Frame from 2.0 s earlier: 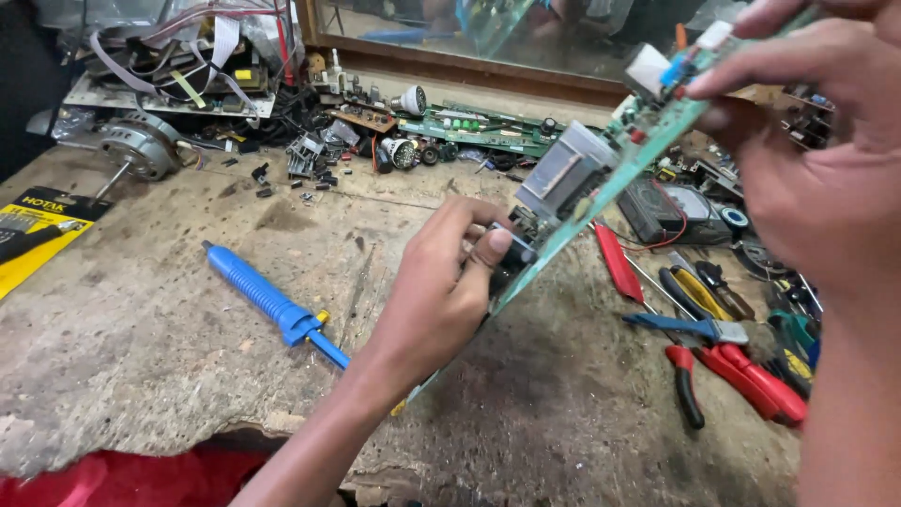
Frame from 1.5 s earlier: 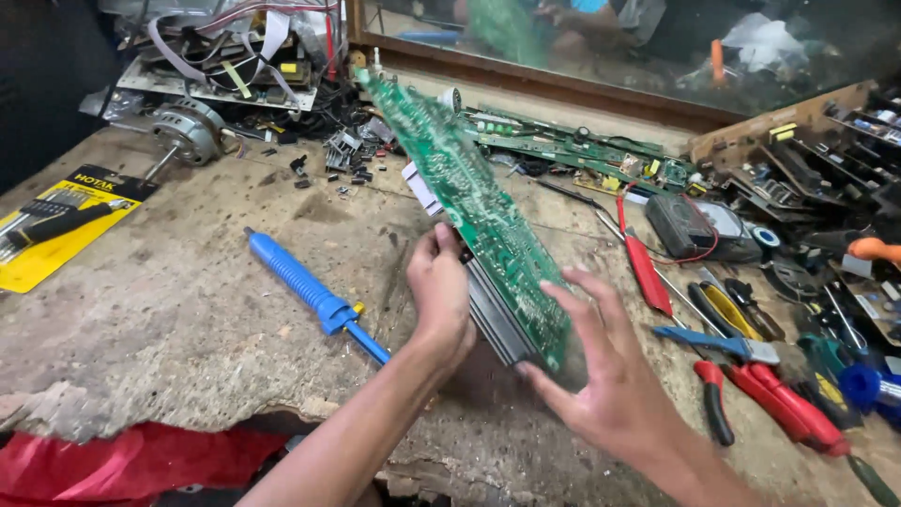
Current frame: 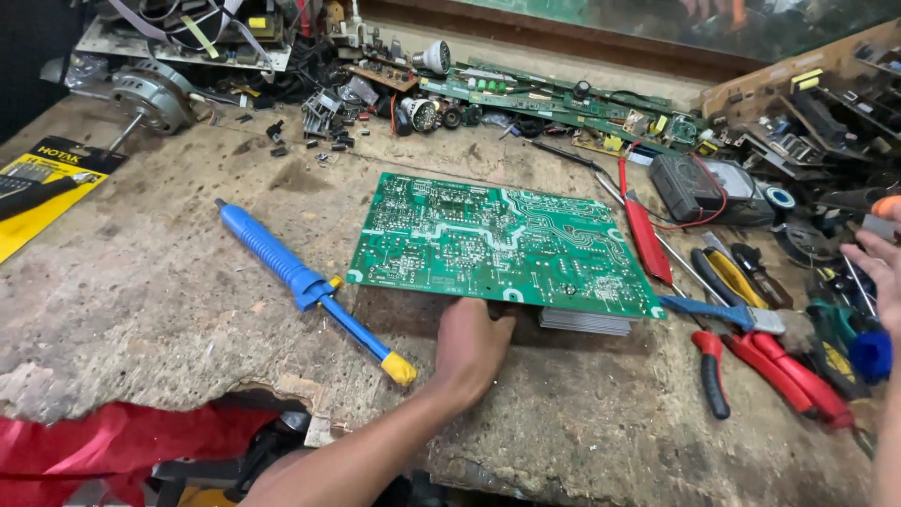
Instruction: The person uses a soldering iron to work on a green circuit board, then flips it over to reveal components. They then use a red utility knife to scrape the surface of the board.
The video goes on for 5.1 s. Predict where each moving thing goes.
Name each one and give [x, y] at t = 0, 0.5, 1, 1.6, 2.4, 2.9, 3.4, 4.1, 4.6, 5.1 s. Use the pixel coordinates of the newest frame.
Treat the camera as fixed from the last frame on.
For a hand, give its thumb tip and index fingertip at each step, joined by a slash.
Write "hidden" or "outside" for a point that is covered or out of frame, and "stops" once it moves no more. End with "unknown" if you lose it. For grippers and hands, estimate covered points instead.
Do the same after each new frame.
green circuit board: [500, 246] [510, 249] [504, 249] [500, 252] [494, 252] [495, 256] [496, 256] [497, 255] [507, 263] [503, 265]
orange soldering iron: [887, 208] [859, 212] [811, 218] [608, 326] [553, 325] [553, 329] [550, 330] [574, 352] [672, 458] [653, 474]
left hand: [508, 324]/[490, 347] [521, 332]/[500, 356] [514, 331]/[499, 356] [518, 334]/[503, 359] [520, 339]/[502, 363] [523, 341]/[507, 361] [506, 340]/[503, 370] [509, 343]/[508, 364] [519, 341]/[525, 363] [533, 337]/[530, 357]

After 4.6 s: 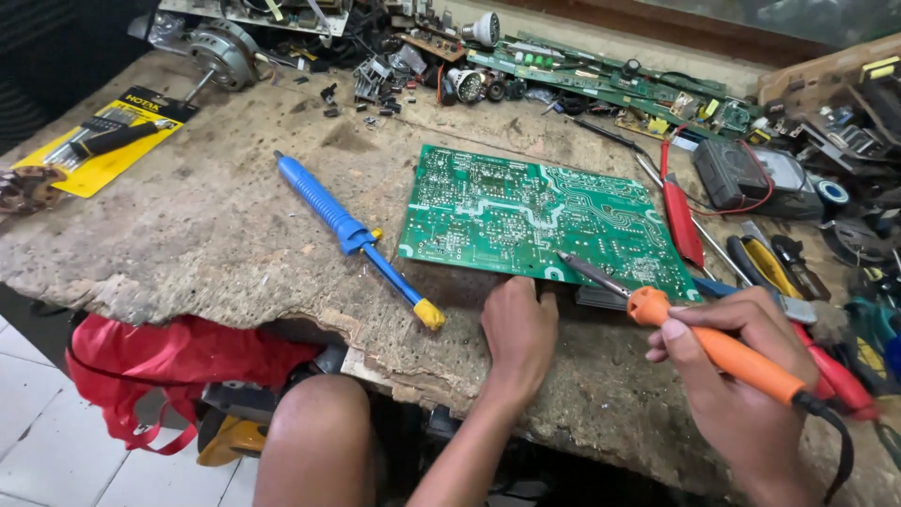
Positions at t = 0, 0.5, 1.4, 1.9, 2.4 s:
orange soldering iron: [669, 318] [672, 322] [683, 317] [672, 319] [712, 310]
left hand: [544, 300]/[548, 318] [557, 297]/[553, 313] [564, 299]/[552, 318] [560, 302]/[554, 308] [528, 339]/[514, 330]
right hand: [670, 320]/[679, 326] [680, 325]/[686, 329] [693, 319]/[704, 322] [681, 322]/[692, 326] [729, 312]/[738, 318]

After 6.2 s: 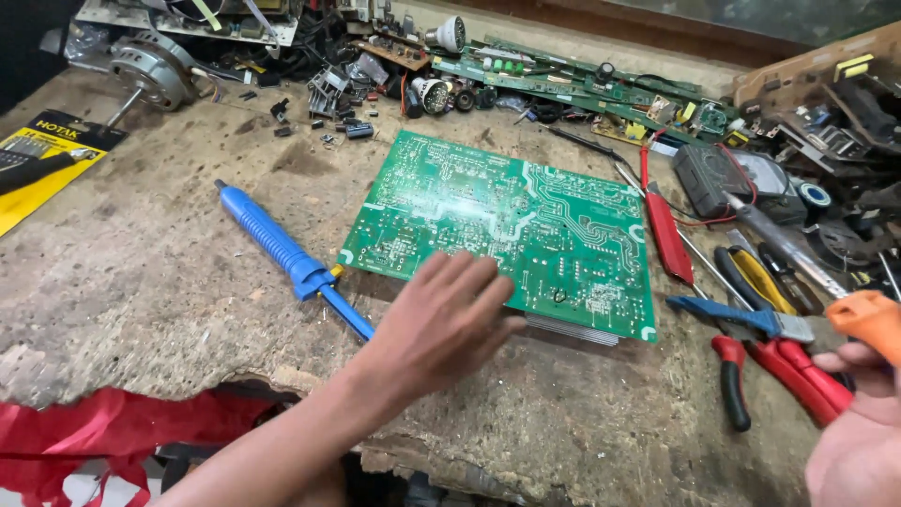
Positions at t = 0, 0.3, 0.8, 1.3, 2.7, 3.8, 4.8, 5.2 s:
green circuit board: [504, 232] [511, 234] [510, 232] [509, 231] [519, 216] [514, 218] [497, 207] [499, 208]
orange soldering iron: [870, 321] [814, 340] [694, 338] [735, 341] [723, 319] [696, 310] [663, 298] [660, 296]
left hand: [520, 324]/[495, 299] [518, 360]/[511, 345] [516, 338]/[526, 330] [511, 319]/[521, 328] [510, 297]/[529, 283] [505, 299]/[532, 314] [488, 310]/[510, 273] [485, 315]/[503, 269]
right hand: [854, 321]/[836, 337] [840, 357]/[846, 349] [698, 337]/[710, 346] [744, 337]/[752, 344] [738, 318]/[751, 331] [710, 309]/[725, 322] [678, 294]/[685, 307] [675, 292]/[687, 304]

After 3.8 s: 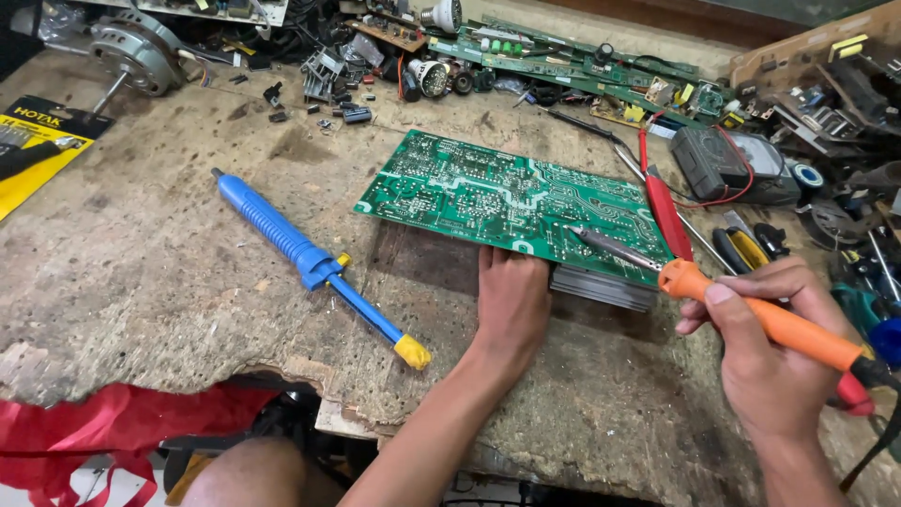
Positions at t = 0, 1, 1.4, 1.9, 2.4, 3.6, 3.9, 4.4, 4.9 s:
green circuit board: [518, 201] [499, 190] stops
orange soldering iron: [704, 289] [673, 278] stops
left hand: [511, 282]/[538, 297] [495, 294]/[515, 257] [492, 299]/[508, 253] [493, 301]/[503, 253] [495, 305]/[515, 282] [491, 297]/[510, 262] [495, 293]/[511, 255] [495, 284]/[515, 265] [502, 290]/[516, 251]
right hand: [718, 287]/[732, 299] [688, 273]/[694, 285] [685, 271]/[696, 283] [690, 267]/[699, 283] [687, 268]/[697, 282] [678, 269]/[696, 287] [673, 264]/[695, 282] [680, 268]/[702, 288] [684, 268]/[702, 286]

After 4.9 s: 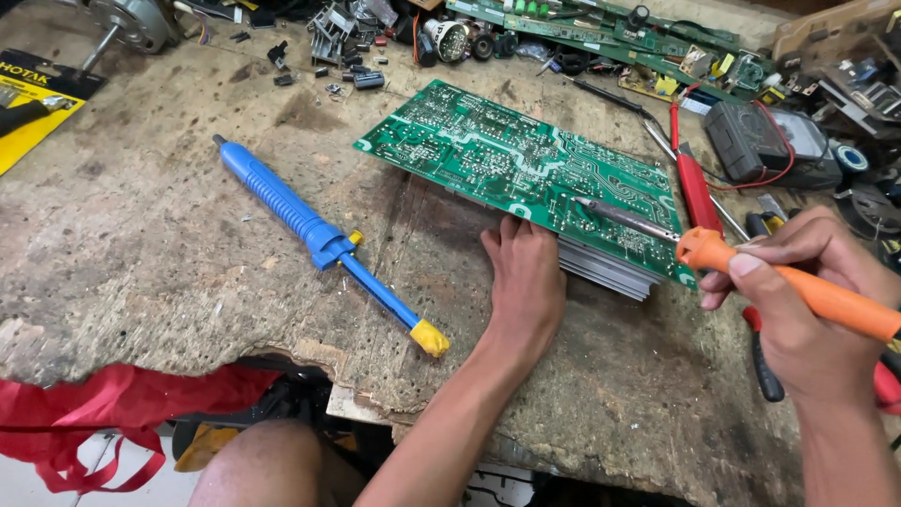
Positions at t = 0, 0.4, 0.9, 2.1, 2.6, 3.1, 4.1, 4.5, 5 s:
green circuit board: [528, 168] [525, 167] [527, 167] [557, 182] [578, 190] [564, 185] [560, 186] [549, 186] [591, 99]
orange soldering iron: [721, 259] [707, 274] [714, 270] [761, 242] outside outside outside stops
left hand: [523, 271]/[540, 230] [527, 266]/[544, 239] [523, 269]/[545, 253] [686, 377]/[613, 340] [544, 295]/[508, 248] [479, 236]/[456, 203] [458, 165]/[400, 162] [461, 133]/[396, 160] [419, 48]/[400, 47]
right hand: [739, 255]/[758, 275] [717, 272]/[742, 297] [730, 267]/[755, 290] [715, 261]/[724, 255] outside outside [751, 197]/[748, 184] [692, 191]/[687, 190] [783, 144]/[782, 142]

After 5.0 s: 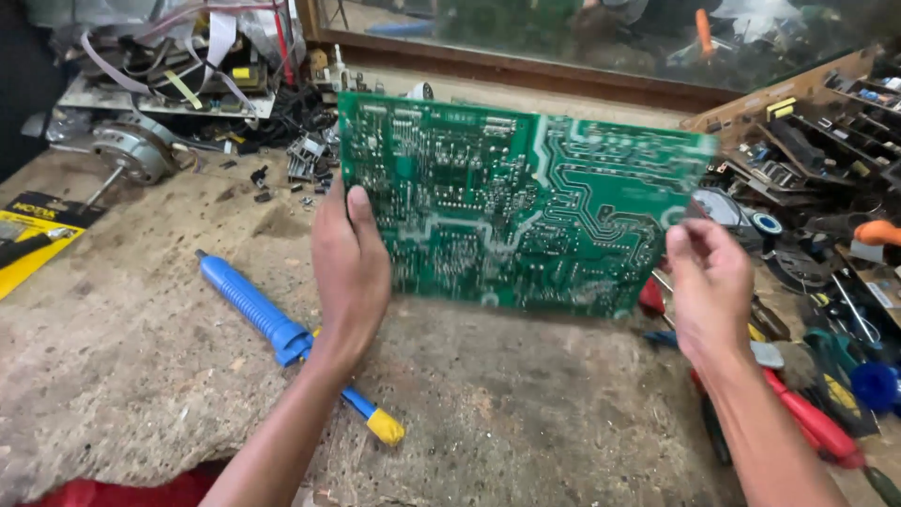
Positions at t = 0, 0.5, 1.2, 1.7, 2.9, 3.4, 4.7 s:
green circuit board: [514, 208] [543, 296] [510, 358] [509, 357] [521, 308] [512, 256] [519, 287]
red utility knife: [652, 294] [652, 294] [652, 294] [652, 294] [652, 294] hidden [643, 260]
left hand: [353, 195]/[346, 188] [353, 271]/[362, 277] [357, 424]/[346, 346] [351, 416]/[344, 355] [323, 268]/[329, 269] [417, 160]/[368, 190] [443, 261]/[400, 229]
right hand: [673, 234]/[672, 233] [704, 335]/[690, 312] [677, 385]/[664, 377] [675, 388]/[663, 379] [710, 366]/[704, 349] [675, 260]/[672, 254] [657, 296]/[673, 292]

